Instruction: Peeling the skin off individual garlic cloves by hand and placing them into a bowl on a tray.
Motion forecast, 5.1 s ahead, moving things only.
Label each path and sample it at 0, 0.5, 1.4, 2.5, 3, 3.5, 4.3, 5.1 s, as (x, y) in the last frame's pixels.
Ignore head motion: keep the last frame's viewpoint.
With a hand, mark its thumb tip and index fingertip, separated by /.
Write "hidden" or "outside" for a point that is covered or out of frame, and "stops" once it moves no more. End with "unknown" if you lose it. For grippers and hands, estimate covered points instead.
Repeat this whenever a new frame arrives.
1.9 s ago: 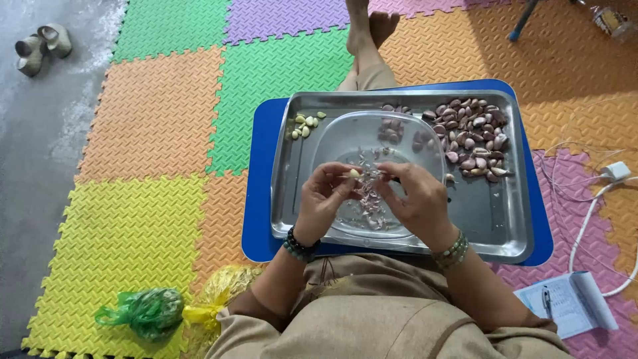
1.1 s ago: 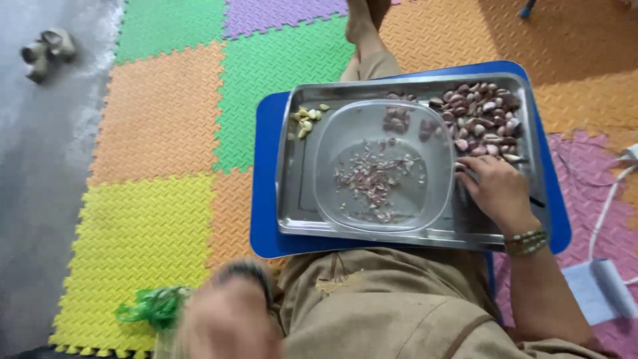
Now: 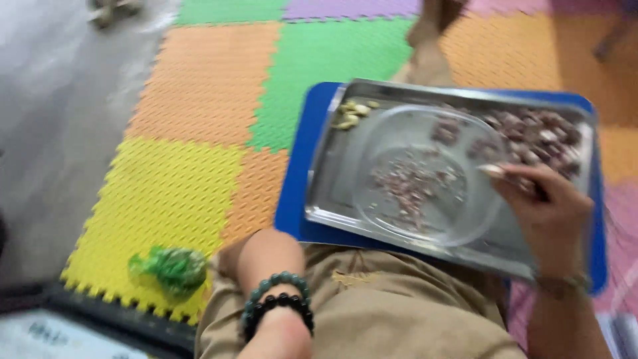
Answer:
garlic clove with pinkish skin: (491, 171) (470, 174) (424, 171) hidden (420, 172) (428, 177) hidden (407, 161)
small black-handled knife: (534, 189) (514, 192) (522, 213) (515, 210) (513, 210) (514, 213) (507, 208) (507, 210)
left hand: (318, 176)/(303, 164) (429, 205)/(424, 184) (424, 179)/(418, 166) (425, 181)/(426, 169) (416, 181)/(414, 170) (424, 184)/(422, 176) (425, 183)/(423, 174) (400, 164)/(406, 155)
right hand: (496, 187)/(509, 170) (473, 182)/(482, 174) (446, 175)/(439, 168) (434, 176)/(428, 169) (433, 173)/(435, 164) (430, 182)/(428, 176) (429, 178)/(425, 170) (435, 174)/(437, 164)

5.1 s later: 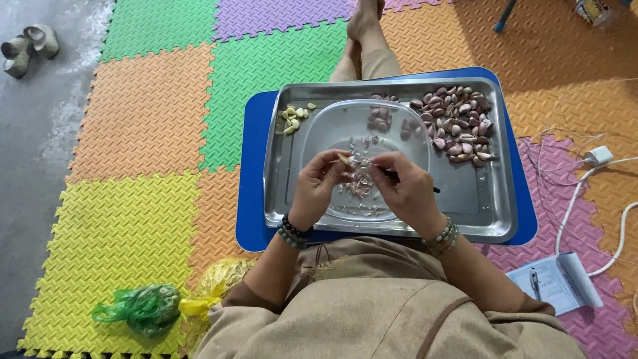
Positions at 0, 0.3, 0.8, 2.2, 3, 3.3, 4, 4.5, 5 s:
garlic clove with pinkish skin: (345, 160) (355, 168) (354, 164) (358, 164) (352, 166) (352, 168) (358, 169) (354, 171) (359, 178)
left hand: (340, 164)/(345, 155) (356, 173)/(356, 165) (351, 169)/(354, 162) (353, 173)/(354, 164) (348, 171)/(351, 162) (349, 172)/(353, 161) (358, 178)/(357, 163) (358, 179)/(356, 165) (362, 186)/(357, 174)
right hand: (371, 167)/(371, 158) (364, 174)/(363, 162) (374, 164)/(371, 156) (370, 168)/(365, 160) (374, 167)/(370, 162) (364, 173)/(359, 163) (368, 167)/(364, 163) (366, 172)/(360, 166) (369, 168)/(365, 162)

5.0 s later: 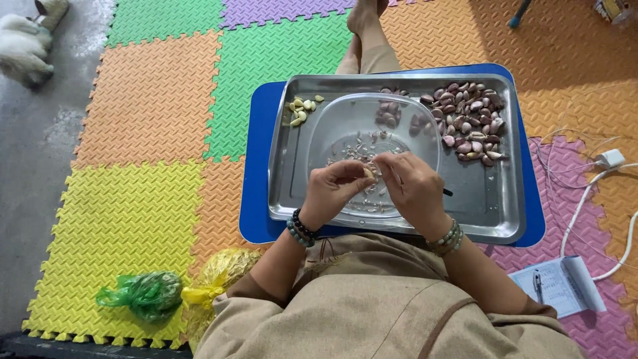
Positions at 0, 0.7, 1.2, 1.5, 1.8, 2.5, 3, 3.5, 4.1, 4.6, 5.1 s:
small black-handled knife: (448, 192) (446, 189) (447, 190) (450, 192) (452, 193) (452, 190) (466, 191) (476, 191) (481, 197) (480, 224) (465, 205)
right hand: (380, 164)/(375, 157) (375, 166)/(372, 153) (375, 170)/(370, 162) (379, 169)/(372, 161) (380, 168)/(372, 160) (379, 166)/(381, 163) (474, 124)/(465, 128) (497, 129)/(482, 121) (505, 140)/(491, 129) (556, 156)/(531, 179) (497, 140)/(482, 136)

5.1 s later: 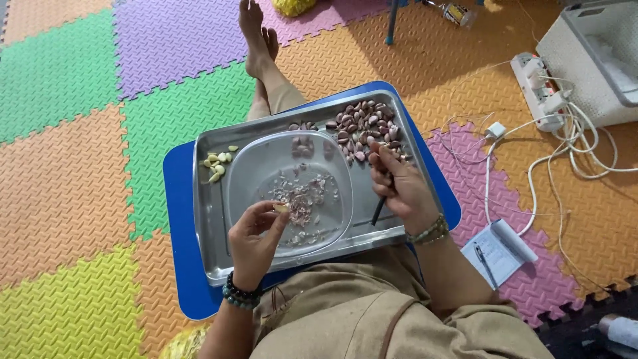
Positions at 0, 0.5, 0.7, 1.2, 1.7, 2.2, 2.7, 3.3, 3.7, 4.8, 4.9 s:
garlic clove with pinkish skin: (282, 207) (281, 208) (281, 207) (253, 201) (261, 200) (262, 203) (260, 203) (253, 196) (238, 202) (258, 199) (260, 199)
small black-handled knife: (379, 209) (376, 206) (377, 211) (354, 207) (345, 206) (304, 209) (312, 217) (322, 227) (320, 222) (295, 208) (296, 206)
left hand: (288, 216)/(278, 205) (288, 216)/(277, 205) (287, 215)/(278, 206) (249, 208)/(248, 197) (258, 208)/(255, 198) (265, 210)/(261, 201) (264, 211)/(257, 200) (255, 204)/(256, 192) (221, 205)/(238, 196) (265, 204)/(257, 194) (267, 206)/(259, 195)
right hand: (385, 147)/(373, 146) (379, 150)/(374, 144) (377, 150)/(367, 145) (278, 202)/(276, 196) (276, 210)/(273, 205) (281, 208)/(292, 207) (299, 182)/(287, 175) (298, 181)/(287, 178) (281, 194)/(287, 186) (274, 209)/(263, 196) (274, 209)/(264, 196)

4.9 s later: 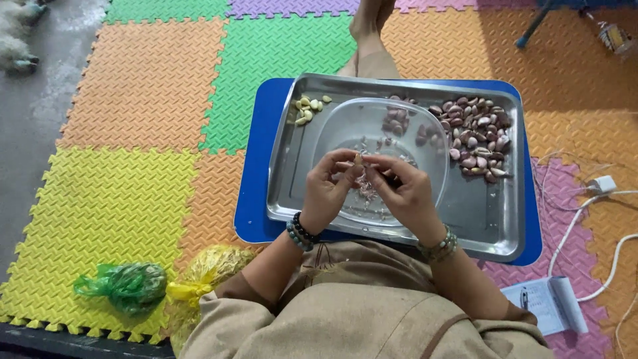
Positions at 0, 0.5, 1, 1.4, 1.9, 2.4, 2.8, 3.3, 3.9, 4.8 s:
left hand: (361, 168)/(356, 155) (367, 174)/(358, 161) (362, 174)/(356, 161) (360, 173)/(357, 159) (362, 171)/(359, 158) (363, 171)/(359, 159) (362, 170)/(361, 157) (365, 171)/(360, 157) (362, 172)/(357, 158) (370, 179)/(359, 167)
right hand: (369, 173)/(364, 157) (373, 168)/(367, 161) (383, 162)/(381, 145) (371, 172)/(367, 159) (372, 170)/(367, 161) (378, 168)/(373, 155) (373, 171)/(369, 160) (375, 168)/(370, 160) (369, 173)/(366, 160) (376, 168)/(371, 160)

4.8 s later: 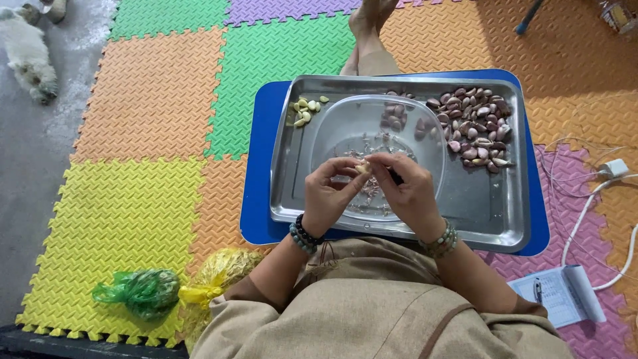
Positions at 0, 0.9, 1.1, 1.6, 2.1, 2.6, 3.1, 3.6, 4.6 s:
garlic clove with pinkish skin: (363, 168) (319, 147) (328, 156) (337, 163) (337, 165) (324, 151) (320, 151) (317, 157) (316, 156)
small black-handled knife: (395, 176) (402, 175) (403, 172) (404, 173) (403, 173) (401, 175) (379, 191) (373, 192) (408, 174)
left hand: (370, 177)/(359, 165) (310, 150)/(320, 147) (319, 156)/(330, 156) (328, 163)/(337, 162) (328, 165)/(338, 162) (315, 150)/(324, 152) (310, 150)/(319, 148) (307, 155)/(318, 157) (304, 153)/(317, 159)
right hand: (374, 165)/(369, 157) (381, 168)/(399, 127) (374, 170)/(397, 127) (384, 164)/(396, 130) (379, 169)/(395, 131) (387, 166)/(405, 123) (353, 195)/(359, 147) (351, 198)/(346, 160) (375, 175)/(385, 176)

